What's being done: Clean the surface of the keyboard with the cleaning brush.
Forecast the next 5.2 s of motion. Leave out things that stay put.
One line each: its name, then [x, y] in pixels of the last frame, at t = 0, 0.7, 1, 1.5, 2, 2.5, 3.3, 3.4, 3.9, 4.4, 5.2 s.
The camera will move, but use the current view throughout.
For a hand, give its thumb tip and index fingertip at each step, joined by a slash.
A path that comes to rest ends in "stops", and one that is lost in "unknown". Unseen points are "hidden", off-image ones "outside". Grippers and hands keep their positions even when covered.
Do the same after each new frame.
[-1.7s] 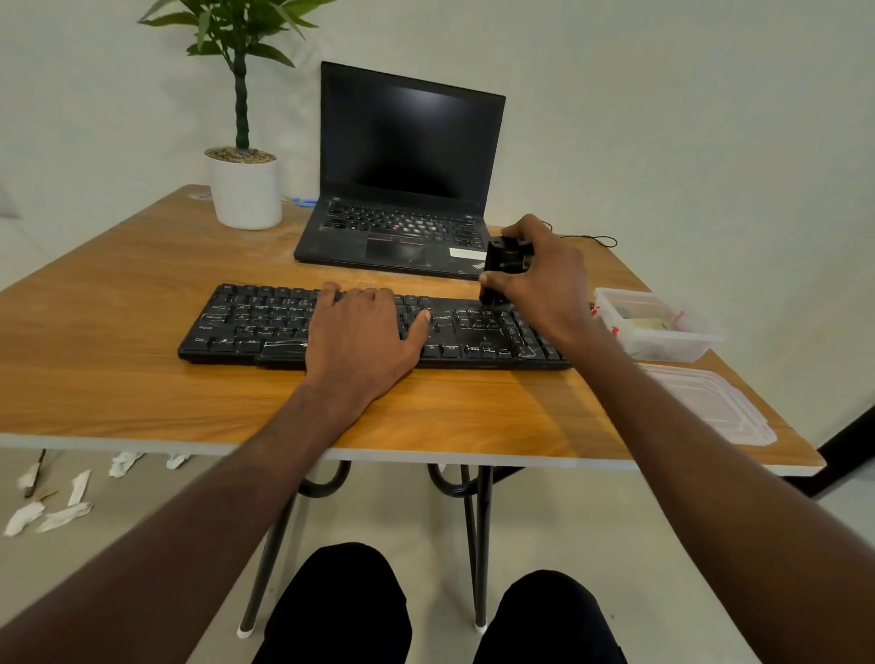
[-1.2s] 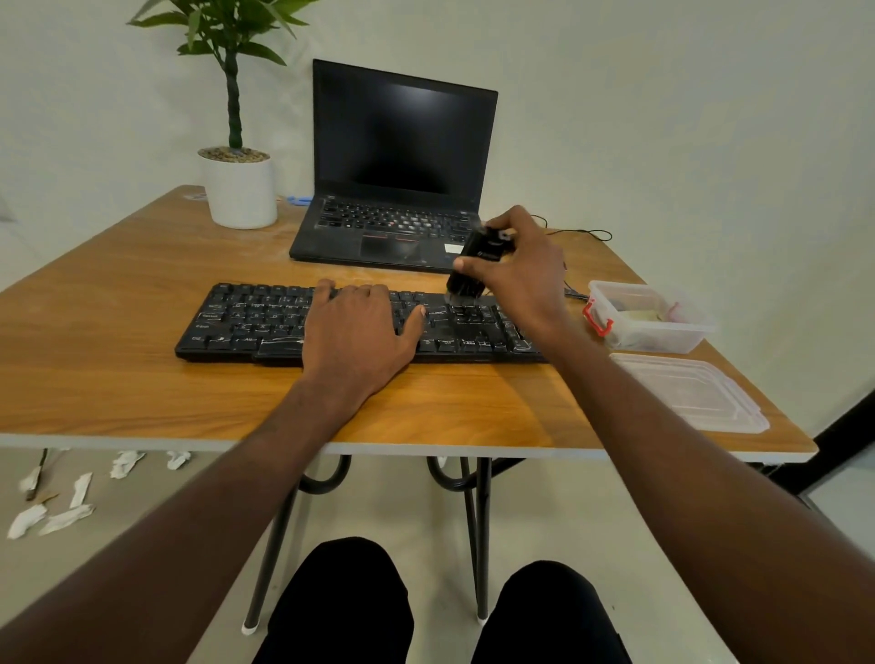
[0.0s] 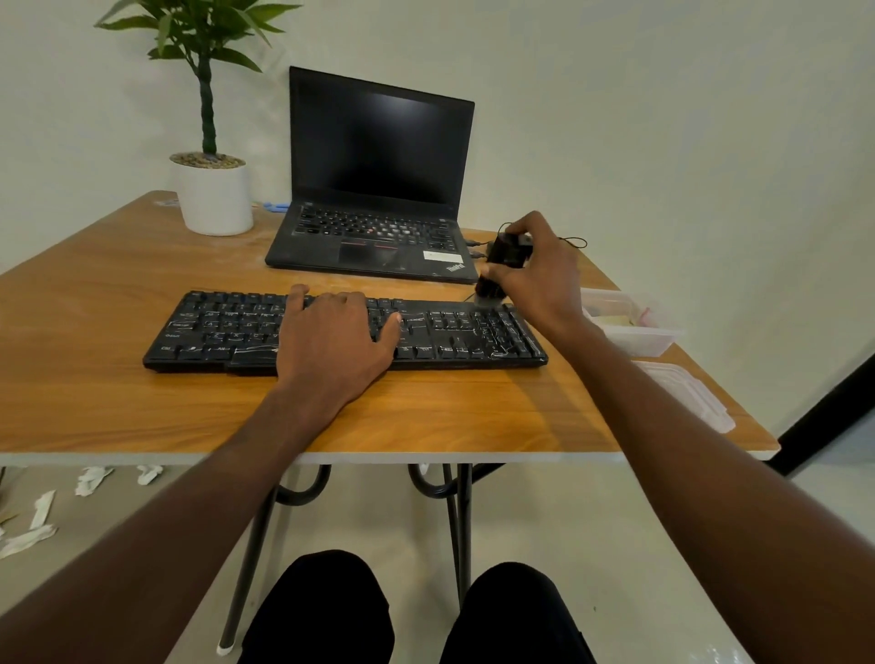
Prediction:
black cleaning brush: [500, 267] [499, 274] [501, 265] [406, 265] [295, 258] [185, 257] [152, 257] [155, 269] [168, 255] [221, 263] [254, 257]
left hand: [397, 312]/[356, 313] [396, 315]/[354, 311] [396, 313]/[356, 310] [355, 289]/[324, 245] [202, 378]/[172, 262] [202, 383]/[165, 259] [203, 376]/[156, 251] [202, 377]/[159, 250] [205, 374]/[157, 252] [205, 374]/[163, 258] [205, 375]/[169, 264]
right hand: [495, 272]/[516, 237] [489, 276]/[514, 241] [485, 284]/[507, 242] [397, 252]/[429, 223] [274, 258]/[299, 220] [154, 248]/[188, 216] [116, 252]/[138, 216] [119, 256]/[141, 223] [151, 260]/[148, 219] [195, 266]/[203, 218] [246, 273]/[248, 237]

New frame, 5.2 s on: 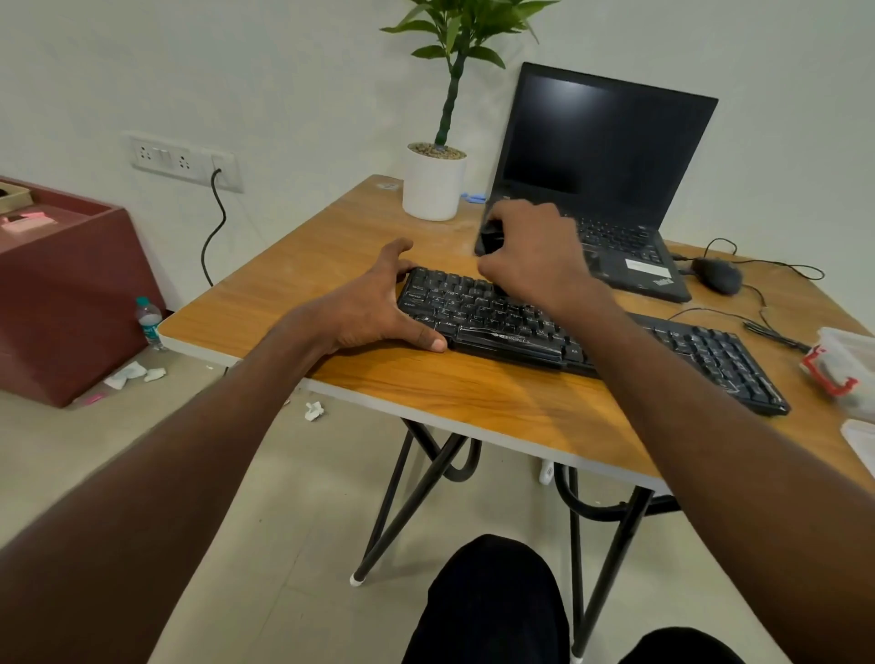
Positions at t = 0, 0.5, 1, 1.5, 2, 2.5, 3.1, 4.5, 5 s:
black cleaning brush: [492, 246] [485, 240] [468, 250] [459, 246] [454, 243] [513, 258] [525, 259] [594, 274] [595, 269]
right hand: [484, 261]/[490, 227] [469, 237]/[481, 202] [451, 254]/[450, 224] [439, 235]/[449, 208] [434, 242]/[441, 209] [481, 248]/[495, 223] [508, 255]/[521, 231] [564, 263]/[586, 237] [574, 283]/[604, 234]

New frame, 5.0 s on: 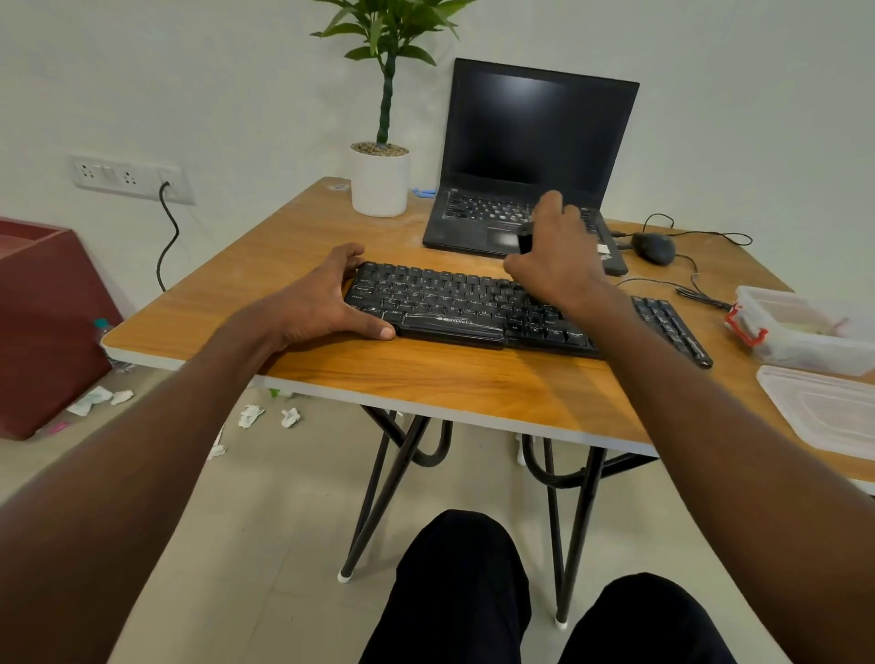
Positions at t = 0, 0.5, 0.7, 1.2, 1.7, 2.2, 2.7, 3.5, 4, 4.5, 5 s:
black cleaning brush: [528, 249] [563, 250] [598, 263] [602, 271] [596, 261] [602, 274] [574, 274] [626, 255] [669, 266] [654, 265] [684, 268]
left hand: [393, 335]/[368, 250] [399, 317]/[369, 249] [432, 288]/[386, 234] [469, 291]/[420, 262] [467, 293]/[419, 274] [466, 292]/[416, 274] [466, 291]/[416, 275] [467, 287]/[425, 274] [537, 304]/[498, 288] stops
right hand: [510, 264]/[532, 216] [543, 261]/[577, 215] [590, 254]/[631, 229] [575, 276]/[614, 237] [569, 269]/[598, 227] [577, 279]/[601, 239] [558, 287]/[580, 238] [598, 271]/[629, 223] [641, 279]/[672, 239] [626, 281]/[655, 238] [655, 282]/[683, 242]

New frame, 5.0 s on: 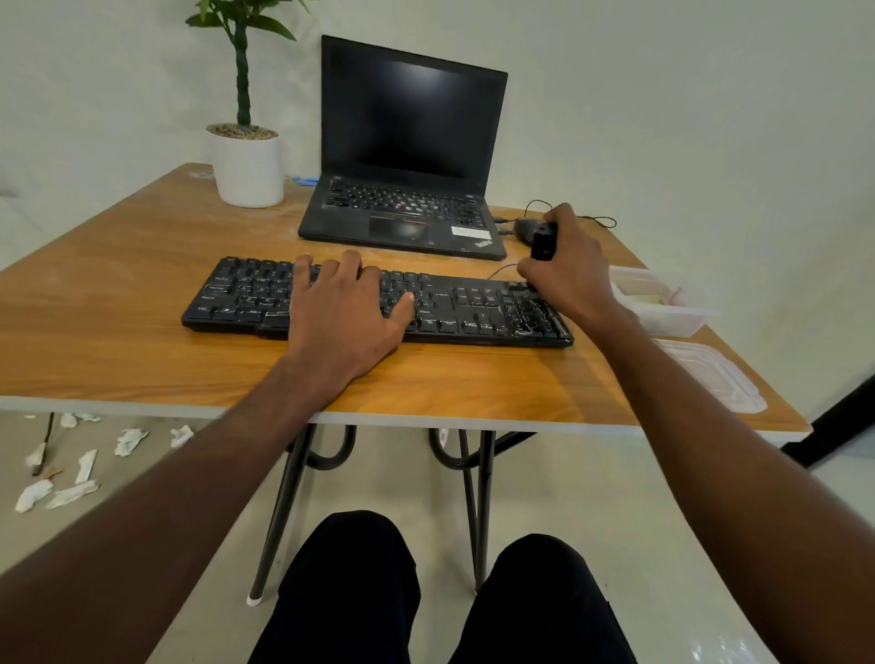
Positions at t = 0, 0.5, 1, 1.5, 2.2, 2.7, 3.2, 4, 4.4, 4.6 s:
black cleaning brush: [543, 251] [529, 254] [493, 265] [493, 267] [509, 260] [523, 259] [513, 263] [514, 263] [527, 245] [546, 261]
right hand: [519, 265]/[540, 226] [509, 272]/[531, 231] [474, 273]/[494, 229] [476, 279]/[493, 232] [496, 274]/[517, 232] [504, 270]/[524, 230] [495, 274]/[509, 231] [496, 268]/[516, 231] [505, 263]/[523, 225] [524, 265]/[543, 230]

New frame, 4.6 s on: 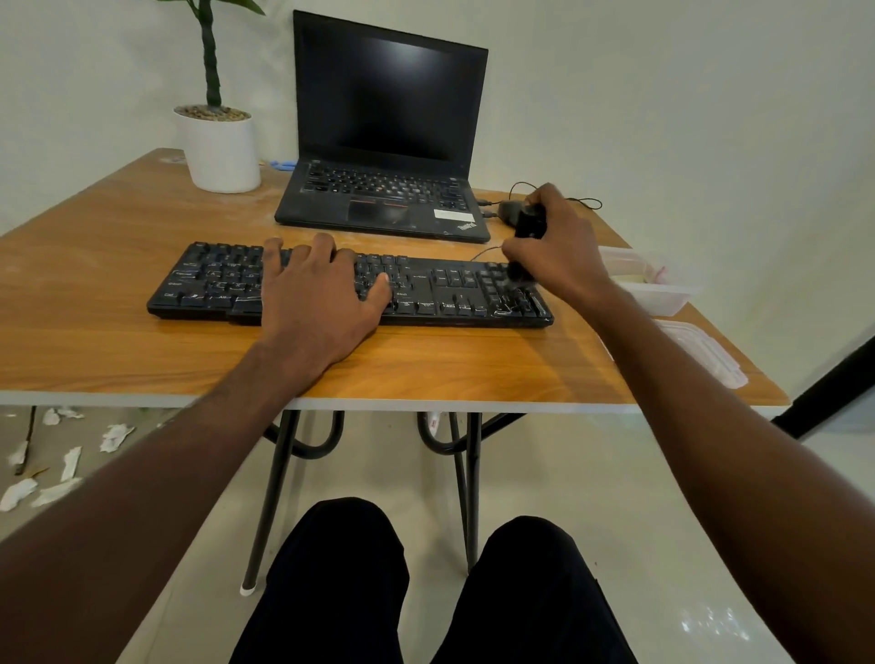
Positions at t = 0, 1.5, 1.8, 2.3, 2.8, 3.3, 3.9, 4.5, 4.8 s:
black cleaning brush: [528, 240] [524, 249] [548, 245] [534, 257] [505, 261] [514, 295] [533, 289] [523, 247] [493, 231]
right hand: [505, 245]/[524, 208] [506, 248]/[529, 214] [525, 258]/[545, 219] [507, 255]/[528, 218] [481, 272]/[499, 226] [498, 301]/[524, 272] [516, 297]/[540, 268] [496, 247]/[525, 214] [471, 235]/[490, 201]

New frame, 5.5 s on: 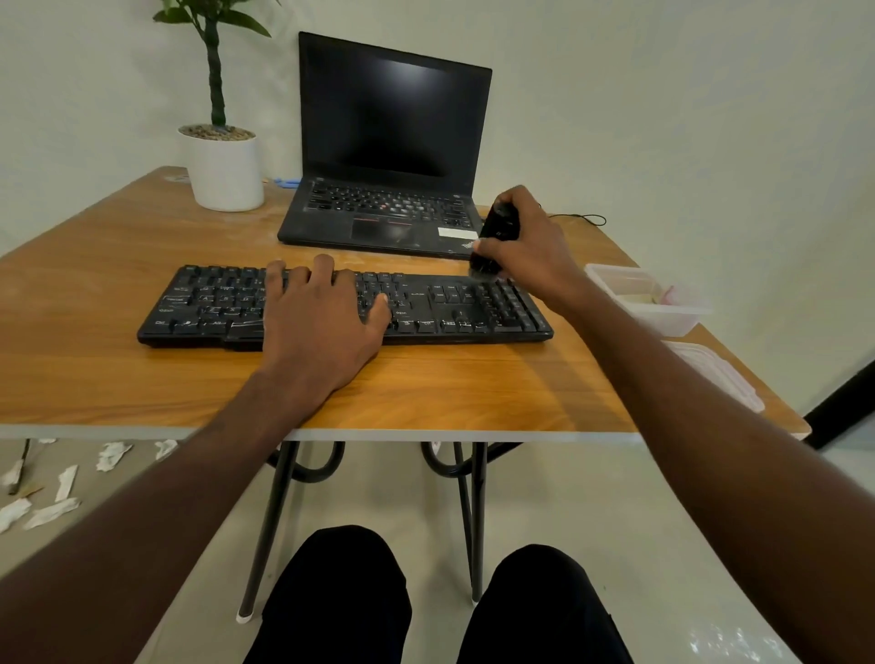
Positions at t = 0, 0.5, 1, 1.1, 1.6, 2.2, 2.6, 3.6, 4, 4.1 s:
black cleaning brush: [495, 240] [526, 272] [564, 295] [561, 289] [583, 293] [587, 310] [582, 311] [528, 288] [493, 246] [508, 263]
right hand: [473, 249]/[491, 213] [506, 272]/[519, 233] [542, 285]/[558, 253] [540, 285]/[558, 250] [560, 297]/[585, 264] [562, 308]/[588, 282] [557, 310]/[586, 281] [502, 282]/[510, 245] [477, 249]/[494, 216] [488, 264]/[504, 230]

